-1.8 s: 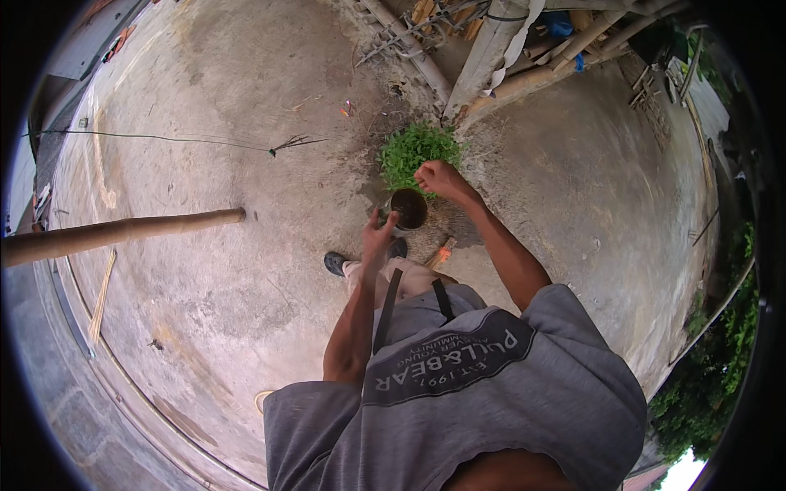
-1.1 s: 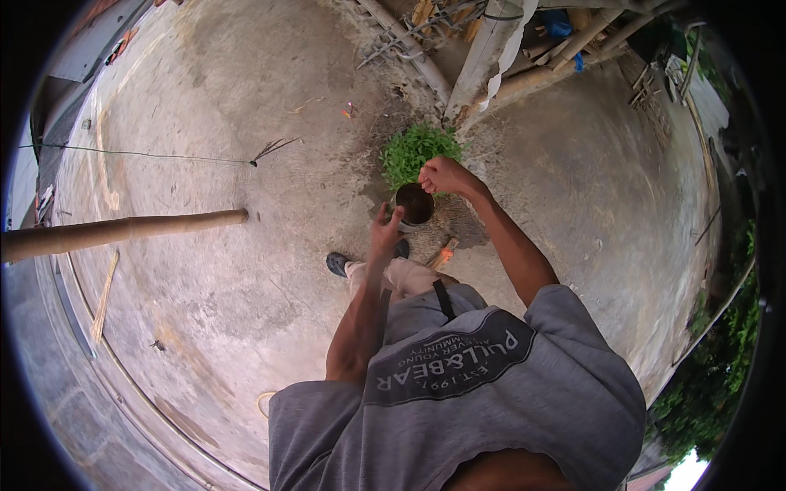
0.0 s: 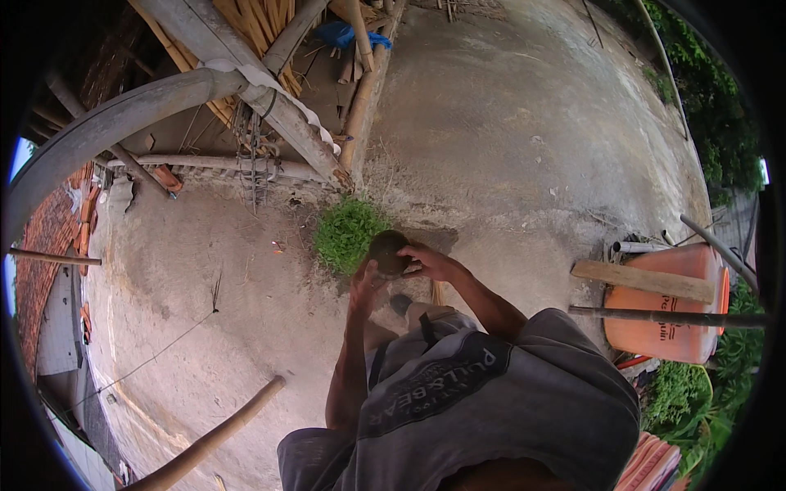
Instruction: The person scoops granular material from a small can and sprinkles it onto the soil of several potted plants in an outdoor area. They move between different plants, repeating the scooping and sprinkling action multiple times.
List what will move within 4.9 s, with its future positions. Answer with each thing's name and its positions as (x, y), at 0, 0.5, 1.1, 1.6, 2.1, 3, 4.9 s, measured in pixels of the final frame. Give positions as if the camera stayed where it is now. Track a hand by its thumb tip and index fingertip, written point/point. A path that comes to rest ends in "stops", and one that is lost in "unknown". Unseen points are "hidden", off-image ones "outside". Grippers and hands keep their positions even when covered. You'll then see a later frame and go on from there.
small green metal can: (388, 255) (483, 345) (442, 410) (544, 202) (476, 377) (583, 225) hidden
left hand: (370, 262)/(374, 255) (303, 336)/(310, 342) (310, 325)/(313, 323) (300, 363)/(300, 361) (307, 358)/(306, 356) (309, 378)/(308, 376) (309, 329)/(315, 333)
right hand: (401, 251)/(397, 248) (484, 353)/(489, 350) (445, 401)/(452, 411) (561, 203)/(555, 195) (461, 380)/(484, 373) (605, 223)/(586, 226) (441, 447)/(436, 445)

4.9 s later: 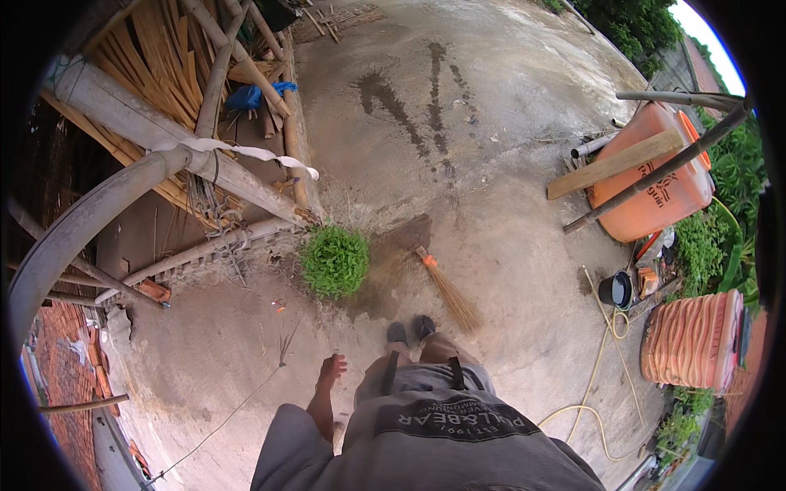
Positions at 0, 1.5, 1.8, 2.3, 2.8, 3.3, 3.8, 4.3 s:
small green metal can: hidden (580, 367) (572, 321) (591, 289) (626, 298) (630, 294) (619, 297) (612, 294)
left hand: (336, 353)/(344, 356) (563, 345)/(548, 342) (570, 315)/(565, 318) (595, 281)/(585, 283) (630, 290)/(622, 292) (631, 286)/(623, 289) (617, 276)/(607, 276) (598, 264)/(589, 265)
right hand: (514, 407)/(508, 409) (594, 365)/(581, 369) (592, 325)/(595, 327) (642, 302)/(640, 304) (671, 305)/(669, 306) (638, 295)/(626, 307) (618, 290)/(620, 304) (614, 292)/(611, 300)

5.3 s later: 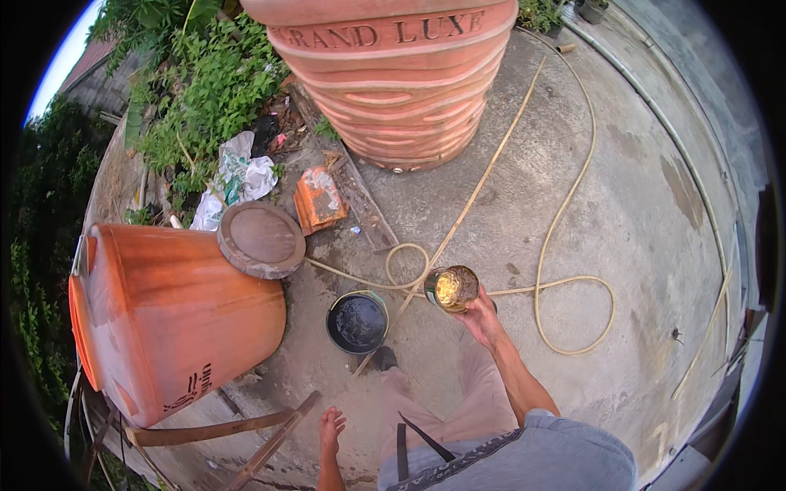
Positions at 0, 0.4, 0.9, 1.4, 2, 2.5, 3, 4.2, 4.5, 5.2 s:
small green metal can: (452, 288) (603, 254) (651, 223) (658, 149) (579, 1) outside outside outside stops
left hand: (335, 409)/(336, 408) (403, 382)/(399, 382) (441, 225)/(440, 243) (587, 43)/(582, 53) outside/(560, 5) outside outside outside stops
right hand: (469, 305)/(468, 279) (613, 269)/(610, 251) (659, 237)/(653, 234) (665, 153)/(660, 156) (590, 4)/(583, 4) outside outside outside outside outside

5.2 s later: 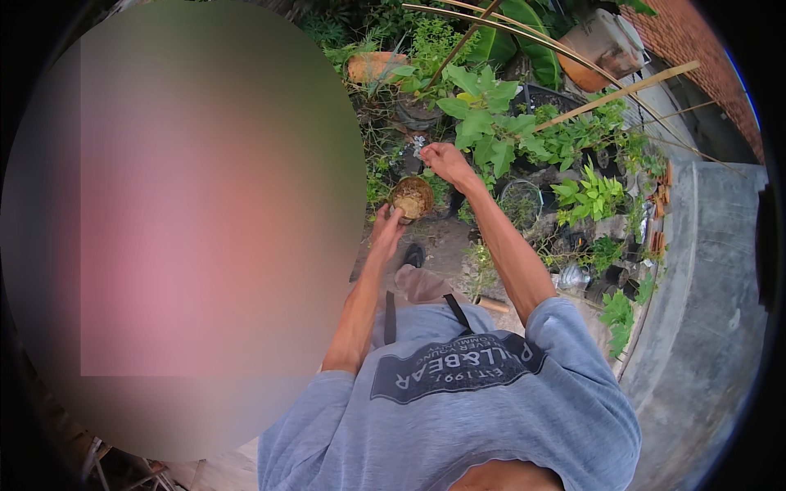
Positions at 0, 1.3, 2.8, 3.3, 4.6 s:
small green metal can: (410, 199) (453, 184) (468, 184) (465, 186) (470, 189)
left hand: (402, 211)/(391, 205) (444, 193)/(429, 192) (461, 193)/(441, 191) (457, 195)/(438, 196) (465, 198)/(447, 197)
right hand: (426, 154)/(423, 157) (443, 178)/(444, 182) (459, 175)/(460, 178) (465, 144)/(458, 150) (466, 176)/(463, 182)

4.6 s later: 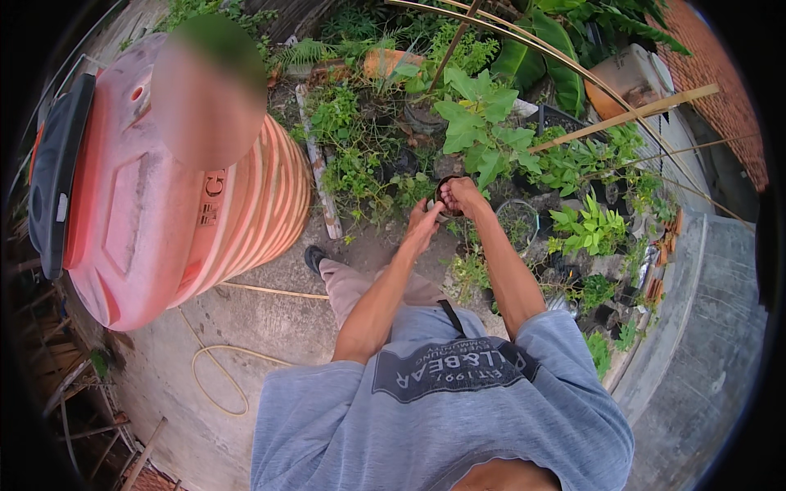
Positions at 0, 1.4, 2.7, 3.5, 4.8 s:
small green metal can: (451, 196) (468, 240) (480, 250) (474, 247) (480, 250)
left hand: (441, 204)/(427, 201) (457, 246)/(441, 236) (474, 258)/(456, 250) (469, 256)/(453, 249) (477, 255)/(458, 248)
right hand: (448, 182)/(446, 188) (486, 217)/(476, 218) (479, 237)/(475, 242) (475, 235)/(471, 236) (487, 231)/(478, 237)

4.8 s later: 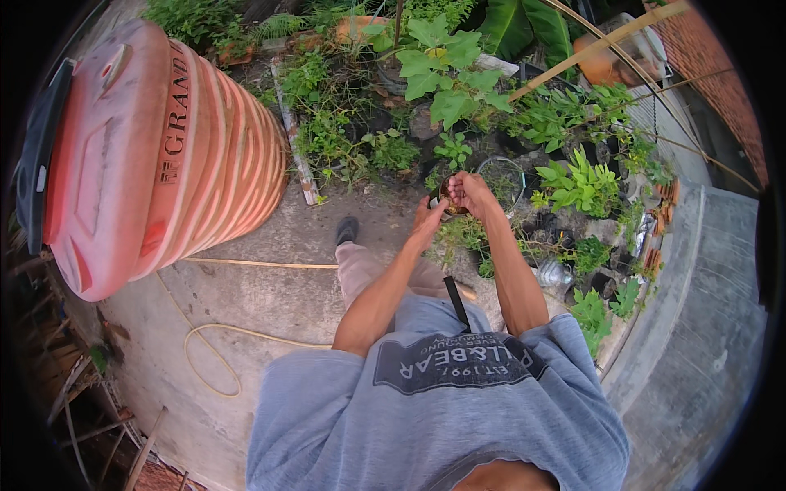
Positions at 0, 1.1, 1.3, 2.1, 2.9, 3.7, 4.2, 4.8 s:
small green metal can: (452, 198) (454, 200) (458, 199) (480, 205) (495, 205) (500, 211) (495, 213) (505, 217)
left hand: (447, 202)/(430, 198) (442, 201)/(430, 200) (450, 204)/(432, 196) (470, 209)/(452, 201) (488, 212)/(469, 203) (495, 216)/(475, 209) (487, 217)/(471, 213) (497, 223)/(479, 214)
right hand: (456, 176)/(448, 182) (457, 168)/(449, 174) (456, 188)/(455, 194) (483, 191)/(477, 195) (490, 194)/(489, 201) (496, 201)/(493, 205) (510, 183)/(501, 188) (523, 209)/(526, 207)

